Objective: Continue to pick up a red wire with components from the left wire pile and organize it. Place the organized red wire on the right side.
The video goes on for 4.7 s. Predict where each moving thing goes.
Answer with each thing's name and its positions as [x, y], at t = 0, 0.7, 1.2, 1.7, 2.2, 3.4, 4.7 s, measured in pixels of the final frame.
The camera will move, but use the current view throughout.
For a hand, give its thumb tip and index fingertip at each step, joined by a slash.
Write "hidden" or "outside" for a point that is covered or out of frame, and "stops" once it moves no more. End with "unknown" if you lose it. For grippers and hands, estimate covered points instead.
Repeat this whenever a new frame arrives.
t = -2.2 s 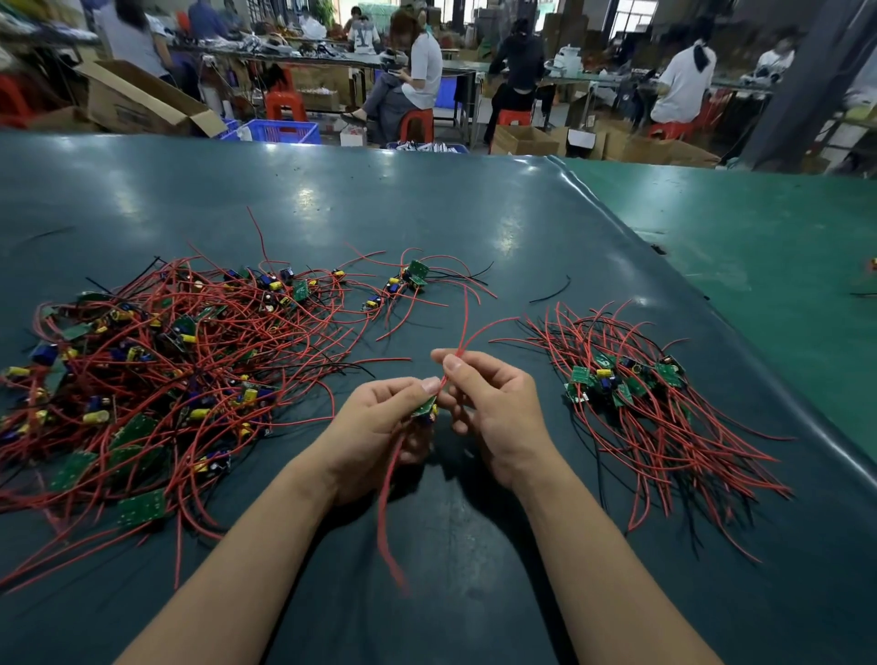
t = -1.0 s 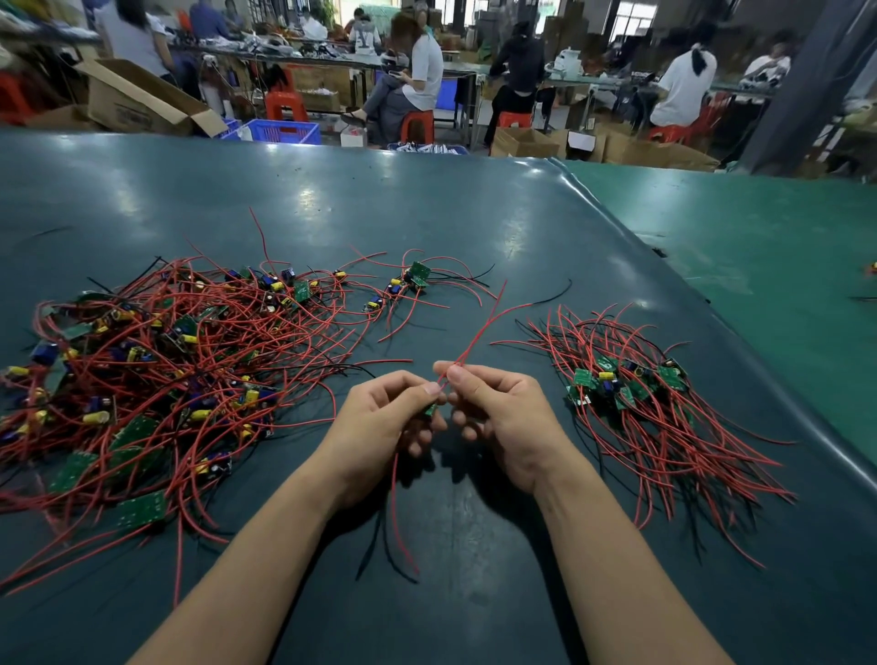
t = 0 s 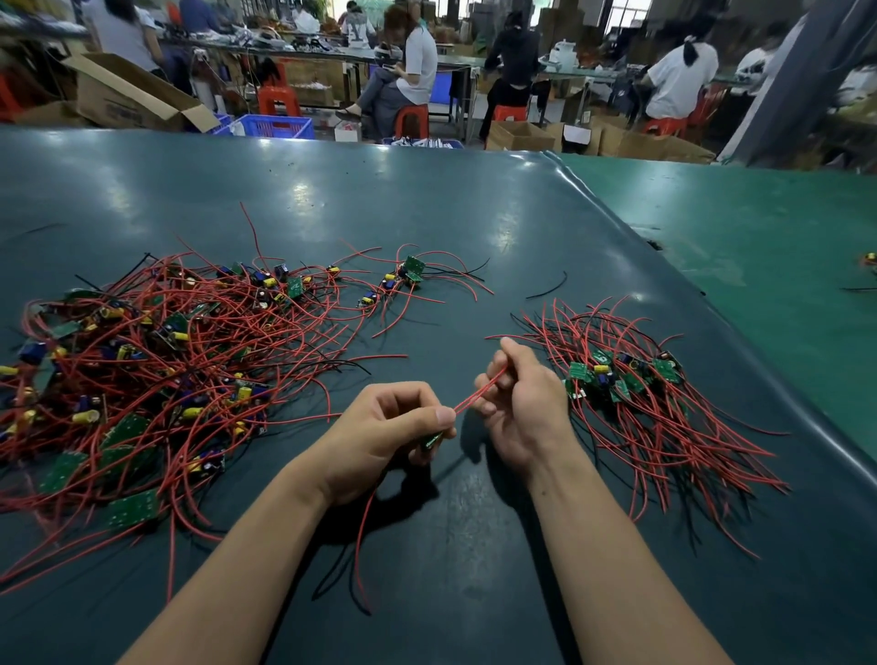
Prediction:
small circuit board with red wires: [433, 437] [411, 410] [426, 387] [608, 340] [602, 359] hidden hidden
small circuit board with red wires: hidden hidden hidden hidden hidden [258, 386] [402, 339]
left hand: [460, 420]/[443, 435] [441, 390]/[426, 403] [412, 359]/[449, 368] [355, 346]/[367, 324] [378, 358]/[387, 362] [261, 388]/[267, 375] [405, 353]/[388, 338]
right hand: [496, 339]/[494, 362] [523, 332]/[515, 325] [405, 391]/[406, 413] [592, 321]/[568, 354] [541, 349]/[527, 349] [460, 362]/[449, 389] [538, 321]/[511, 327]

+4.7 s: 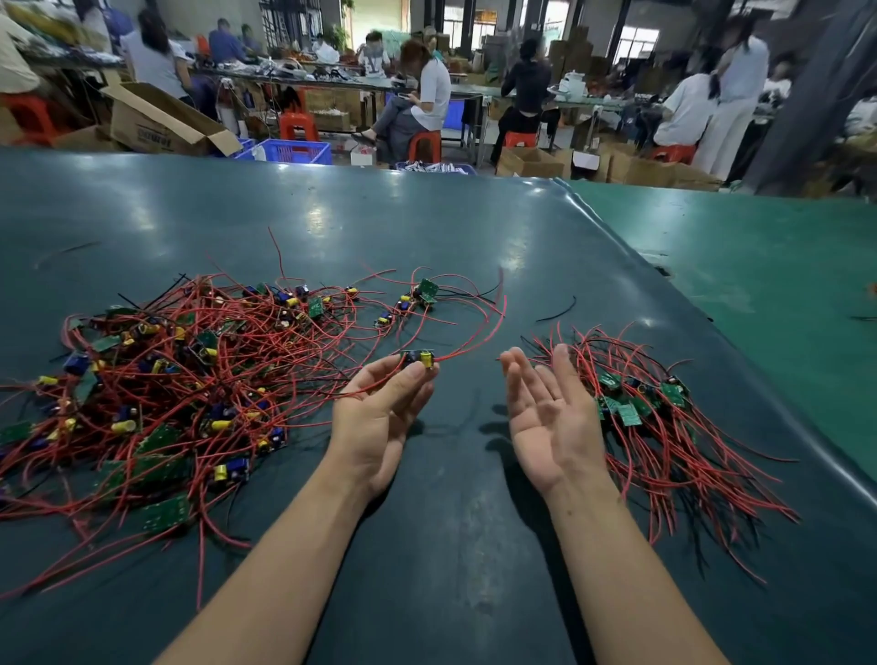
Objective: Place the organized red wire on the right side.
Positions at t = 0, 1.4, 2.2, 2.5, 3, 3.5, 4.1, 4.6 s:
small circuit board with red wires: [419, 359] [460, 381] [455, 385] [453, 379] [452, 383] [447, 379] [376, 356] [452, 373]
left hand: [422, 373]/[407, 359] [455, 391]/[449, 375] [452, 393]/[448, 377] [444, 387]/[441, 373] [446, 392]/[446, 377] [441, 389]/[439, 372] [376, 334]/[373, 324] [451, 380]/[444, 356]
right hand: [550, 345]/[523, 350] [501, 365]/[505, 348] [479, 367]/[472, 374] [531, 353]/[516, 362] [553, 361]/[550, 353] [578, 356]/[557, 349] [487, 362]/[488, 358] [473, 363]/[453, 368]

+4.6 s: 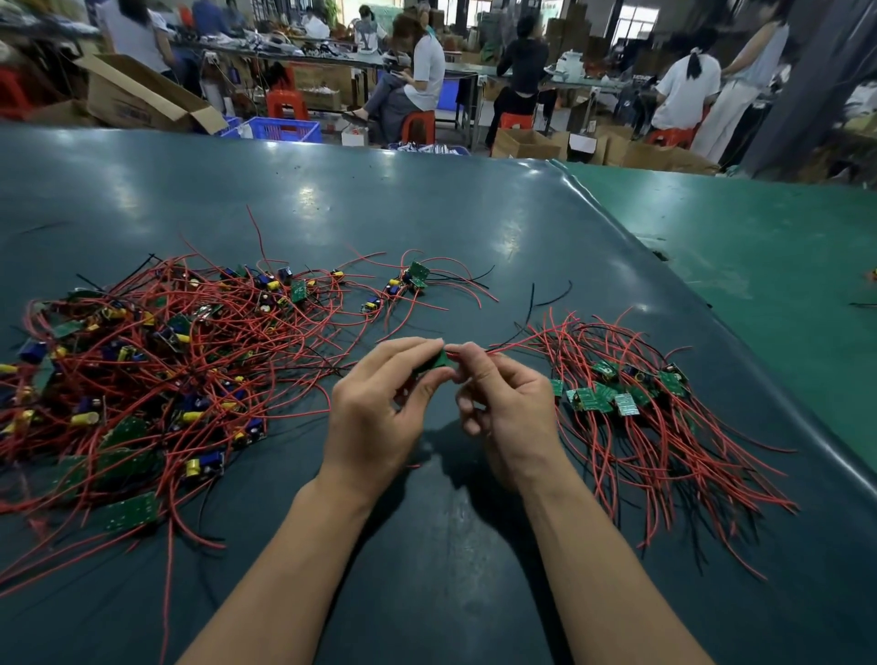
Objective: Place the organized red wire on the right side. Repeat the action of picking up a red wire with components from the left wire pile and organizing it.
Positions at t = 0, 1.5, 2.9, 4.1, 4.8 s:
small circuit board with red wires: [441, 361] [427, 356] hidden [554, 390] [554, 390]
left hand: [440, 368]/[433, 343] [433, 372]/[423, 343] [299, 383]/[298, 366] [232, 393]/[235, 373] [386, 328]/[387, 317]
right hand: [463, 350]/[441, 356] [528, 322]/[491, 342] [502, 353]/[476, 377] [463, 363]/[446, 395] [456, 349]/[419, 379]

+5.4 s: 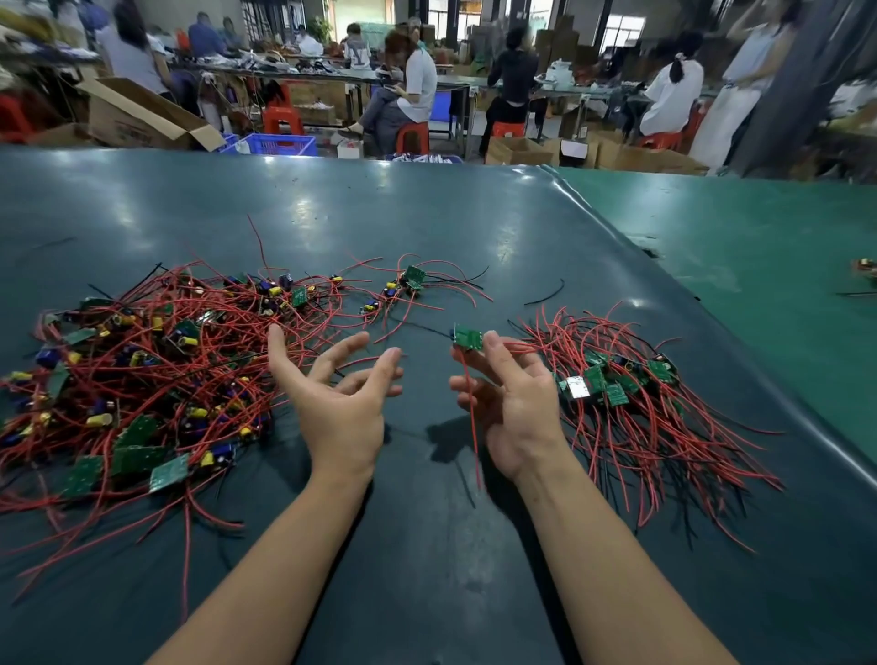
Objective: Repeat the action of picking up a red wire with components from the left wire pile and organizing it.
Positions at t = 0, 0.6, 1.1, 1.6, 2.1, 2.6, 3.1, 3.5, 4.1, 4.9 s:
small circuit board with red wires: [467, 339] [414, 358] [431, 360] [417, 362] [420, 366] [381, 344] [440, 408] [438, 407] [435, 434] [424, 448]
left hand: [389, 356]/[294, 319] [405, 345]/[425, 349] [424, 363]/[428, 360] [410, 359]/[419, 364] [415, 365]/[421, 370] [399, 339]/[391, 341] [450, 383]/[460, 401] [444, 378]/[458, 410] [453, 406]/[455, 428] [443, 429]/[440, 447]
right hand: [481, 336]/[487, 344] [445, 344]/[438, 360] [445, 349]/[436, 360] [531, 332]/[508, 347] [532, 342]/[520, 324] [456, 384]/[451, 375] [445, 365]/[425, 374] [450, 362]/[437, 375] [471, 356]/[465, 343] [492, 346]/[487, 333]

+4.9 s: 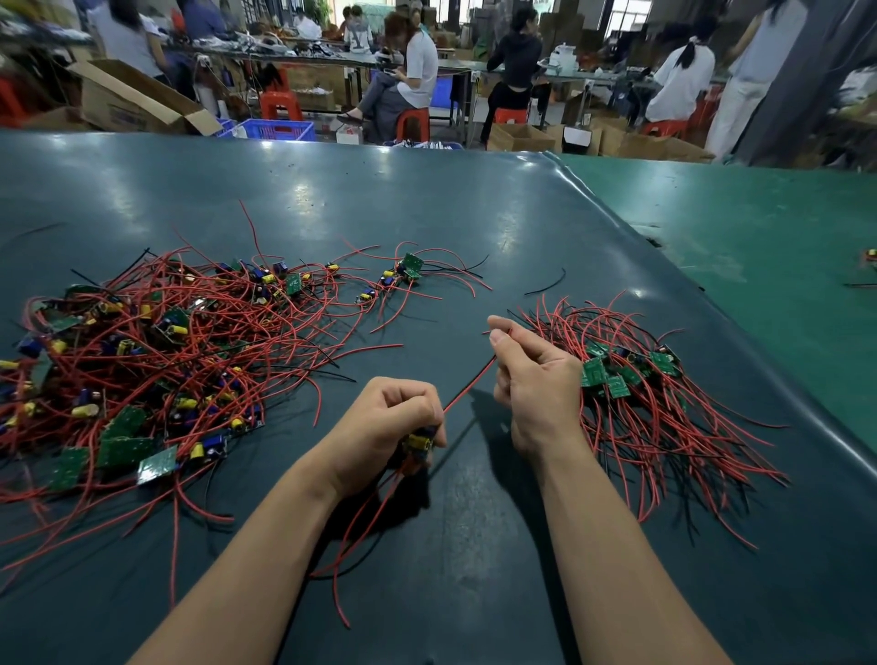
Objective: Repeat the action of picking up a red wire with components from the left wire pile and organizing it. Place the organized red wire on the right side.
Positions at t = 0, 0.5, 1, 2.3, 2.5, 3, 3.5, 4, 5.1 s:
small circuit board with red wires: [419, 440] [418, 388] [535, 305] [657, 385] stops
left hand: [439, 421]/[435, 440] [414, 355]/[437, 367] [322, 315]/[334, 318] [235, 313]/[214, 307] [259, 276]/[241, 267] [237, 399]/[245, 376] [275, 385]/[279, 358] [317, 353]/[310, 354] [216, 379]/[218, 356]
right hand: [491, 336]/[486, 323] [421, 363]/[418, 375] [521, 309]/[523, 313] [449, 356]/[438, 366] [446, 358]/[435, 369] [436, 368]/[428, 384] stops

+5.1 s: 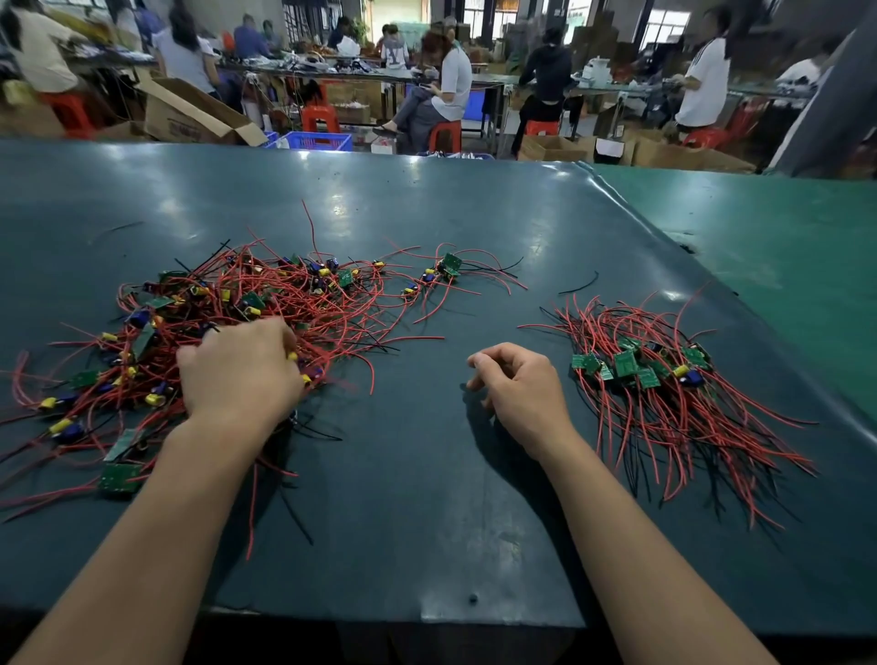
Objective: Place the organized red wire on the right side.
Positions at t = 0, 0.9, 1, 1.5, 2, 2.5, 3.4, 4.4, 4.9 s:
small circuit board with red wires: [292, 358] [485, 323] [525, 311] [491, 342] [483, 336] [488, 339] [481, 354] [470, 351] [467, 339]
left hand: [286, 353]/[288, 334] [414, 322]/[411, 303] [389, 311]/[383, 297] [479, 337]/[481, 345] [485, 342]/[480, 336] [488, 358]/[480, 337] [485, 361]/[486, 353] [473, 357]/[479, 346] [475, 347]/[472, 334]
right hand: [477, 357]/[469, 371] [493, 328]/[492, 323] [527, 319]/[525, 311] [493, 335]/[484, 344] [499, 326]/[490, 327] [493, 334]/[491, 338] [545, 323]/[537, 317] [571, 329]/[570, 316] [584, 305]/[561, 311]

